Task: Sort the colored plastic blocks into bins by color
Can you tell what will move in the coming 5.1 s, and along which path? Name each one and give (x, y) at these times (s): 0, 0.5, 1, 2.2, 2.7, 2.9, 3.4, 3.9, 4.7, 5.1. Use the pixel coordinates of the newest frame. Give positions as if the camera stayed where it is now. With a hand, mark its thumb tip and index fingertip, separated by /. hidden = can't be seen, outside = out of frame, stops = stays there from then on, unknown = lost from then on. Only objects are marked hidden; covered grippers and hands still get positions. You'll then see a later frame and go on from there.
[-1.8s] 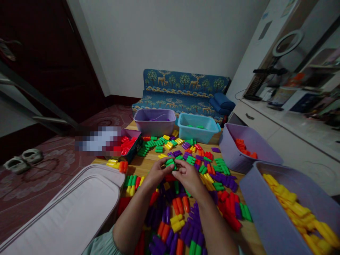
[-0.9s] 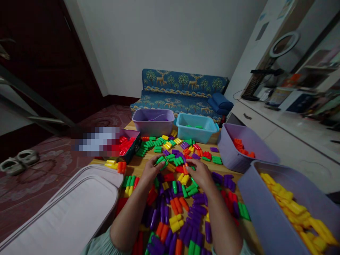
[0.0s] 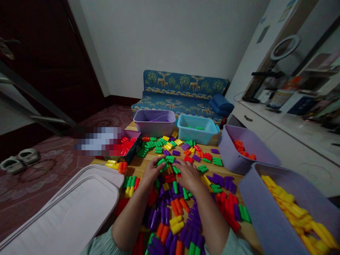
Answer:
bunch of green blocks: (163, 164) (164, 167) (164, 166) (173, 168) (175, 167) (173, 165) (188, 132) (196, 128) stops
bunch of green blocks: (157, 144) (157, 144) (157, 144) (157, 144) (157, 144) (157, 144) (157, 144) (157, 144) (165, 151) (174, 164)
left hand: (169, 163)/(166, 157) (174, 165)/(173, 163) (170, 167)/(167, 158) (174, 164)/(176, 160) (170, 159)/(175, 159) (164, 154)/(168, 153) (184, 121)/(186, 123) (181, 137)/(179, 132) (170, 154)/(166, 146) (167, 168)/(176, 159)
right hand: (179, 176)/(172, 165) (178, 162)/(177, 162) (181, 163)/(183, 166) (167, 173)/(170, 163) (171, 167)/(172, 162) (176, 164)/(175, 162) (191, 133)/(195, 132) (192, 139)/(192, 138) (176, 170)/(176, 164) (180, 170)/(178, 161)

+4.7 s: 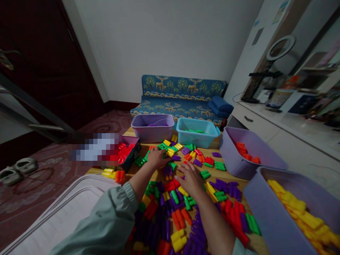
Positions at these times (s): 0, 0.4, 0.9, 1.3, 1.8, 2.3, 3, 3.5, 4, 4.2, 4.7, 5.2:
bunch of green blocks: (164, 157) (173, 171) (170, 170) (170, 168) (171, 169) (171, 169) (173, 168) (175, 170) (163, 168) (160, 168) (162, 169) (163, 170)
left hand: (170, 159)/(166, 151) (166, 175)/(176, 165) (167, 170)/(173, 164) (167, 166)/(166, 161) (172, 172)/(171, 164) (171, 171)/(170, 165) (173, 175)/(171, 164) (174, 174)/(172, 165) (165, 164)/(163, 159) (162, 163)/(161, 159) (163, 164)/(163, 160) (164, 165)/(164, 161)
right hand: (176, 177)/(176, 170) (181, 177)/(178, 166) (178, 178)/(174, 170) (179, 173)/(179, 169) (174, 173)/(175, 165) (173, 175)/(173, 165) (176, 172)/(176, 166) (176, 173)/(176, 162) (191, 169)/(190, 160) (193, 174)/(192, 167) (206, 188)/(202, 179) (200, 184)/(196, 175)

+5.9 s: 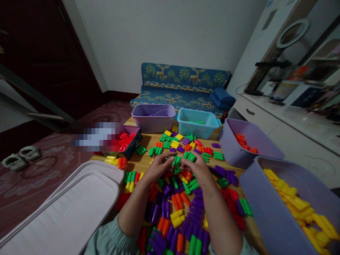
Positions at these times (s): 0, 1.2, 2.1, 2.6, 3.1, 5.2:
bunch of green blocks: (177, 160) (168, 159) (175, 160) (169, 157) (169, 156) (196, 121)
left hand: (176, 159)/(178, 154) (168, 159)/(172, 153) (177, 159)/(177, 154) (174, 155)/(171, 154) (173, 155)/(170, 154) (181, 125)/(181, 122)
right hand: (182, 159)/(185, 156) (192, 164)/(189, 161) (177, 163)/(174, 159) unknown

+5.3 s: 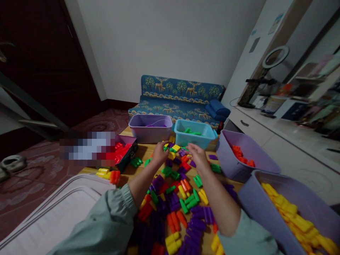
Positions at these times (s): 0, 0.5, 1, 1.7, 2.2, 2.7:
bunch of green blocks: hidden (167, 161) (170, 170) (168, 179) stops
left hand: (171, 149)/(171, 142) (164, 165)/(167, 156) (162, 175)/(173, 166) (167, 182)/(173, 174) stops
right hand: (188, 145)/(188, 145) (179, 171)/(178, 169) (178, 177)/(176, 170) (177, 178)/(173, 171) (189, 141)/(189, 133) (194, 142)/(191, 142)

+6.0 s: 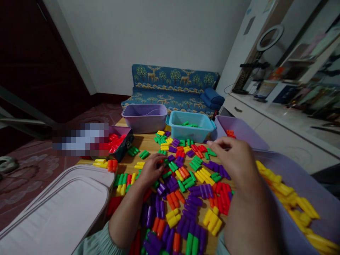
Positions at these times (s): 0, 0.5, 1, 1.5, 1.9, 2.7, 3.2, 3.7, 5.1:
bunch of green blocks: (165, 162) (164, 162) (166, 161) (168, 152) (168, 156) (164, 151) (166, 153) (188, 120) (187, 124)
left hand: (163, 164)/(169, 159) (163, 164)/(169, 159) (163, 161)/(169, 157) (166, 158)/(166, 151) (166, 158)/(169, 153) (163, 154)/(164, 147) (163, 154)/(164, 148) (164, 156)/(164, 151) (169, 146)/(171, 140)
right hand: (210, 145)/(213, 152) (195, 169)/(191, 157) (180, 161)/(183, 157) (163, 155)/(165, 153) (164, 163)/(167, 159) (163, 157)/(166, 152) (162, 160)/(166, 152) (187, 116)/(187, 119) (190, 136)/(188, 133)

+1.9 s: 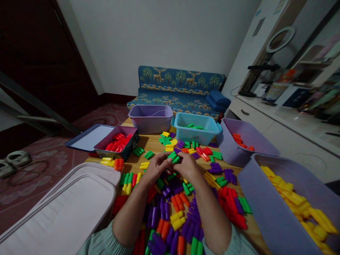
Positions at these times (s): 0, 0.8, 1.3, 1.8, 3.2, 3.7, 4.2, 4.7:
bunch of green blocks: (174, 158) (169, 152) (171, 155) (194, 122) (193, 126) stops
yellow block: hidden hidden hidden hidden (171, 145) (172, 150) (173, 156) (168, 159)
left hand: (172, 160)/(174, 155) (169, 156)/(170, 148) (169, 156)/(170, 149) (170, 158)/(170, 153) (174, 148)/(177, 142) (177, 156)/(178, 147) (171, 159)/(178, 154) (168, 160)/(172, 155)
right hand: (170, 165)/(172, 161) (169, 158)/(172, 154) (168, 161)/(171, 154) (193, 118)/(194, 121) (196, 139)/(194, 135) (190, 153)/(187, 144) (206, 151)/(199, 145) (199, 160)/(197, 156)

